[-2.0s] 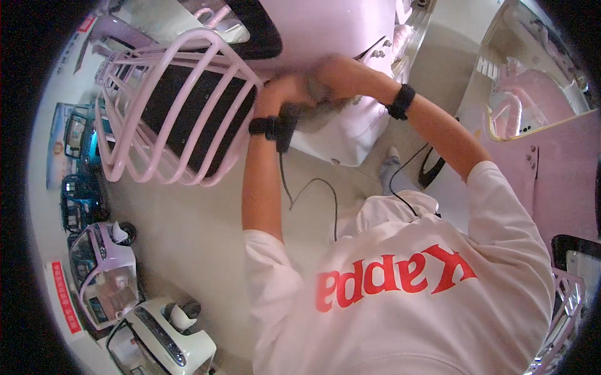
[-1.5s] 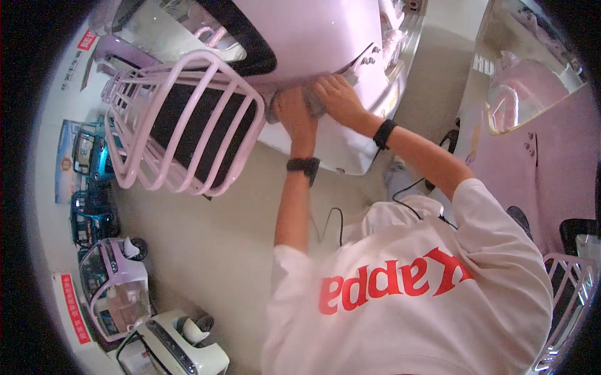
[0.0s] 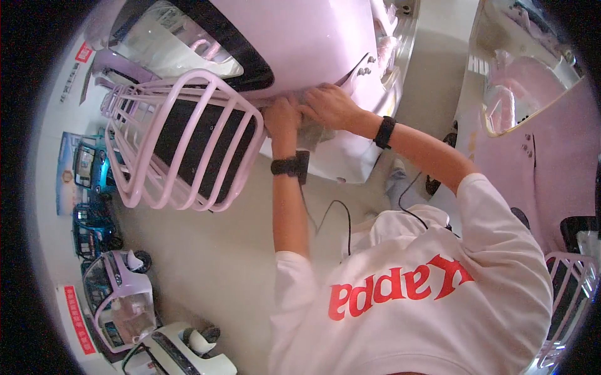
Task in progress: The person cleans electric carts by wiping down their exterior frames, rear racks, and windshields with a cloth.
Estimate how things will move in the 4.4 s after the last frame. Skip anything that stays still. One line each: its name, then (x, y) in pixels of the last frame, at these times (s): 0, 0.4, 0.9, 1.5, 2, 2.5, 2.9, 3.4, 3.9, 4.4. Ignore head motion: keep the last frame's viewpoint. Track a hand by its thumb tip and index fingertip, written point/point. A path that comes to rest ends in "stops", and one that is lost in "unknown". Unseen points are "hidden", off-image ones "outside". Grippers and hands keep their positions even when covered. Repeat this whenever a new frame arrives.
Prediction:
grey cleaning cloth: (306, 122) (301, 115) (328, 102) (298, 115) (425, 185) hidden hidden hidden hidden hidden
left hand: (291, 101)/(287, 101) (303, 117)/(293, 110) (349, 114)/(323, 92) (294, 126)/(279, 112) (417, 190)/(414, 184) unknown
right hand: (303, 112)/(308, 100) (325, 125)/(315, 112) (350, 122)/(343, 94) (305, 131)/(305, 112) (439, 205)/(442, 188) unknown

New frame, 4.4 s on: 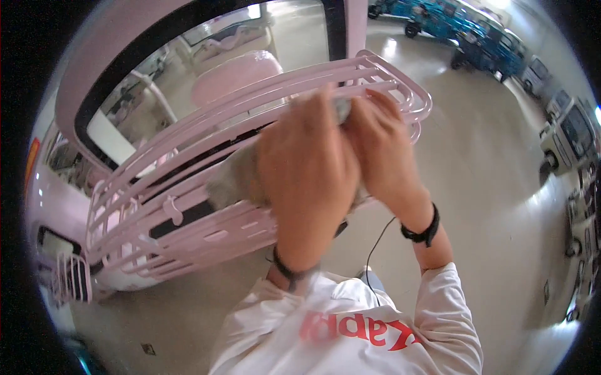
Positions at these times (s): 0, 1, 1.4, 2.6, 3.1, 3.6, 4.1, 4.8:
grey cleaning cloth: (291, 155) (149, 222) (86, 245) (362, 154) (327, 176) (374, 147) (346, 173) (213, 215)
left hand: (339, 124)/(331, 88) (139, 215)/(128, 192) (94, 257)/(86, 247) (384, 179)/(384, 147) (319, 182)/(324, 141) (419, 128)/(404, 111) (328, 204)/(339, 178) (215, 229)/(197, 208)
right hand: (337, 133)/(345, 121) (146, 215)/(148, 196) (95, 257)/(93, 246) (391, 159)/(388, 134) (326, 174)/(331, 155) (416, 120)/(409, 109) (365, 187)/(365, 176) (231, 228)/(224, 212)

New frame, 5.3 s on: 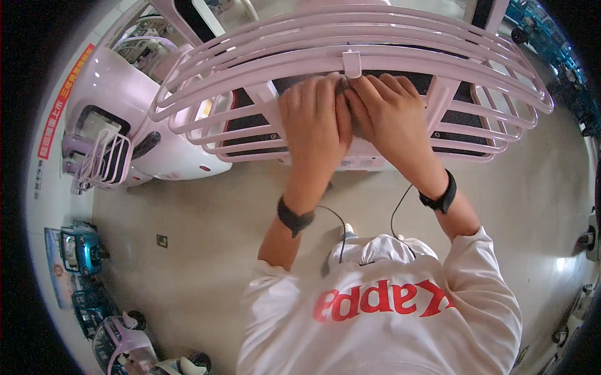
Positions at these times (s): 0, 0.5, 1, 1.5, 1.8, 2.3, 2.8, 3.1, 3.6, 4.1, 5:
grey cleaning cloth: (346, 101) (384, 96) (318, 98) (312, 118) (252, 114) (223, 128) (195, 111) (202, 105) (197, 125) (201, 111) (209, 100)
left hand: (341, 99)/(335, 76) (399, 146)/(398, 109) (322, 136)/(317, 107) (318, 156)/(318, 140) (286, 127)/(250, 114) (211, 151)/(213, 112) (179, 126)/(191, 110) (196, 93)/(209, 83) (193, 136)/(188, 107) (200, 110)/(206, 96) (219, 131)/(213, 106)
right hand: (351, 101)/(356, 87) (415, 151)/(411, 121) (347, 144)/(335, 119) (324, 139)/(319, 115) (250, 147)/(237, 108) (222, 128)/(227, 107) (187, 123)/(192, 104) (189, 103)/(196, 93) (206, 136)/(203, 112) (194, 117)/(207, 111) (192, 133)/(180, 116)

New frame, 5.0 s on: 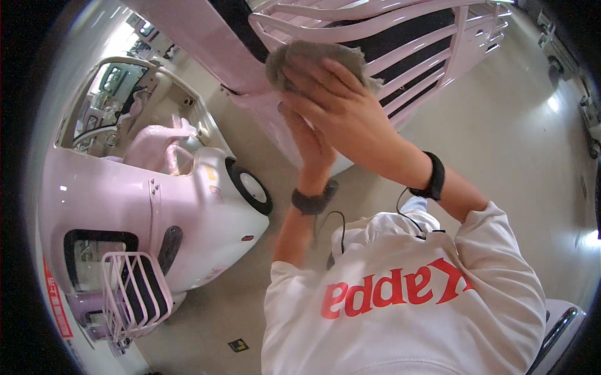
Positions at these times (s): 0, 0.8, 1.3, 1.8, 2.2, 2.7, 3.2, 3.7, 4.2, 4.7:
grey cleaning cloth: (315, 66) (382, 96) (324, 85) (304, 83) (381, 91) (414, 70) (393, 106) (346, 112) (319, 81) (328, 101)
left hand: (327, 113)/(295, 92) (368, 106)/(367, 80) (306, 82)/(301, 70) (298, 73)/(288, 59) (369, 104)/(361, 81) (427, 78)/(410, 61) (406, 147)/(405, 112) (337, 124)/(333, 107) (307, 78)/(307, 69) (305, 104)/(306, 96)
right hand: (313, 114)/(292, 89) (386, 109)/(387, 75) (307, 103)/(294, 68) (280, 98)/(285, 68) (375, 117)/(374, 75) (422, 68)/(433, 46) (420, 116)/(421, 96) (358, 148)/(356, 127) (315, 113)/(316, 85) (354, 126)/(343, 108)

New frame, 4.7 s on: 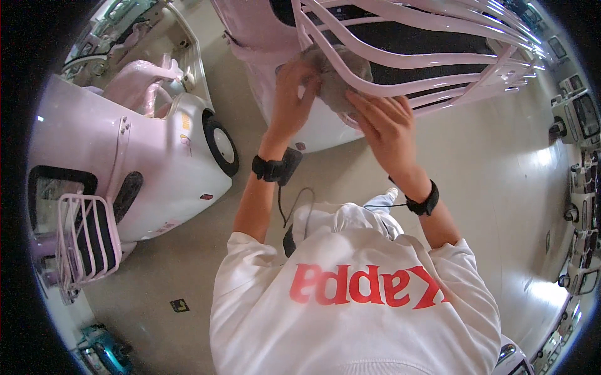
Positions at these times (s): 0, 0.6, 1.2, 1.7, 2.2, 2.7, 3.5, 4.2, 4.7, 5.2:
grey cleaning cloth: (338, 80) (357, 107) (324, 67) (404, 108) (416, 100) (376, 108) (423, 95) (417, 109) (389, 142) (352, 122)
left hand: (311, 75)/(315, 67) (337, 85)/(342, 74) (318, 52)/(319, 44) (404, 124)/(399, 105) (442, 102)/(442, 93) (358, 118)/(362, 89) (422, 135)/(440, 114) (395, 130)/(400, 109) (361, 159)/(359, 152) (311, 113)/(313, 107)
right hand: (357, 113)/(354, 91) (378, 155)/(373, 128) (328, 98)/(327, 68) (449, 129)/(441, 116) (458, 98)/(455, 89) (363, 120)/(364, 95) (431, 116)/(450, 102) (416, 127)/(425, 119) (388, 170)/(389, 162) (375, 151)/(381, 127)

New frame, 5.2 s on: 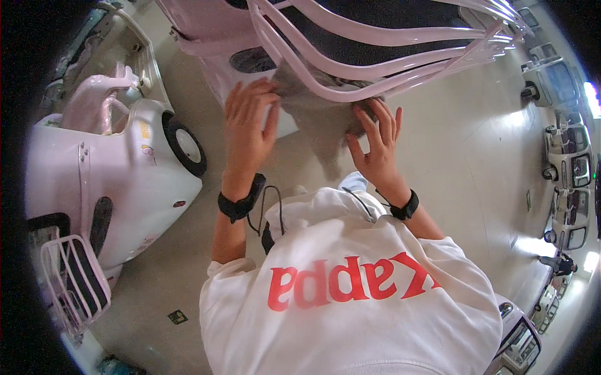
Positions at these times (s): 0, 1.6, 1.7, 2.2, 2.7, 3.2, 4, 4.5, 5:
grey cleaning cloth: (321, 108) (291, 51) (284, 41) (304, 85) (286, 35) (286, 59) (416, 95) outside (456, 59)
left hand: (274, 104)/(275, 96) (273, 102)/(265, 68) (268, 83)/(259, 48) (309, 127)/(294, 86) (273, 55)/(271, 33) (291, 77)/(283, 51) (352, 135)/(377, 96) (414, 30)/outside (453, 98)/(459, 64)
right hand: (349, 135)/(354, 110) (278, 103)/(278, 68) (265, 84)/(271, 53) (309, 133)/(308, 98) (284, 68)/(285, 44) (302, 85)/(301, 63) (463, 112)/(463, 81) (447, 18)/outside (454, 62)/(468, 54)

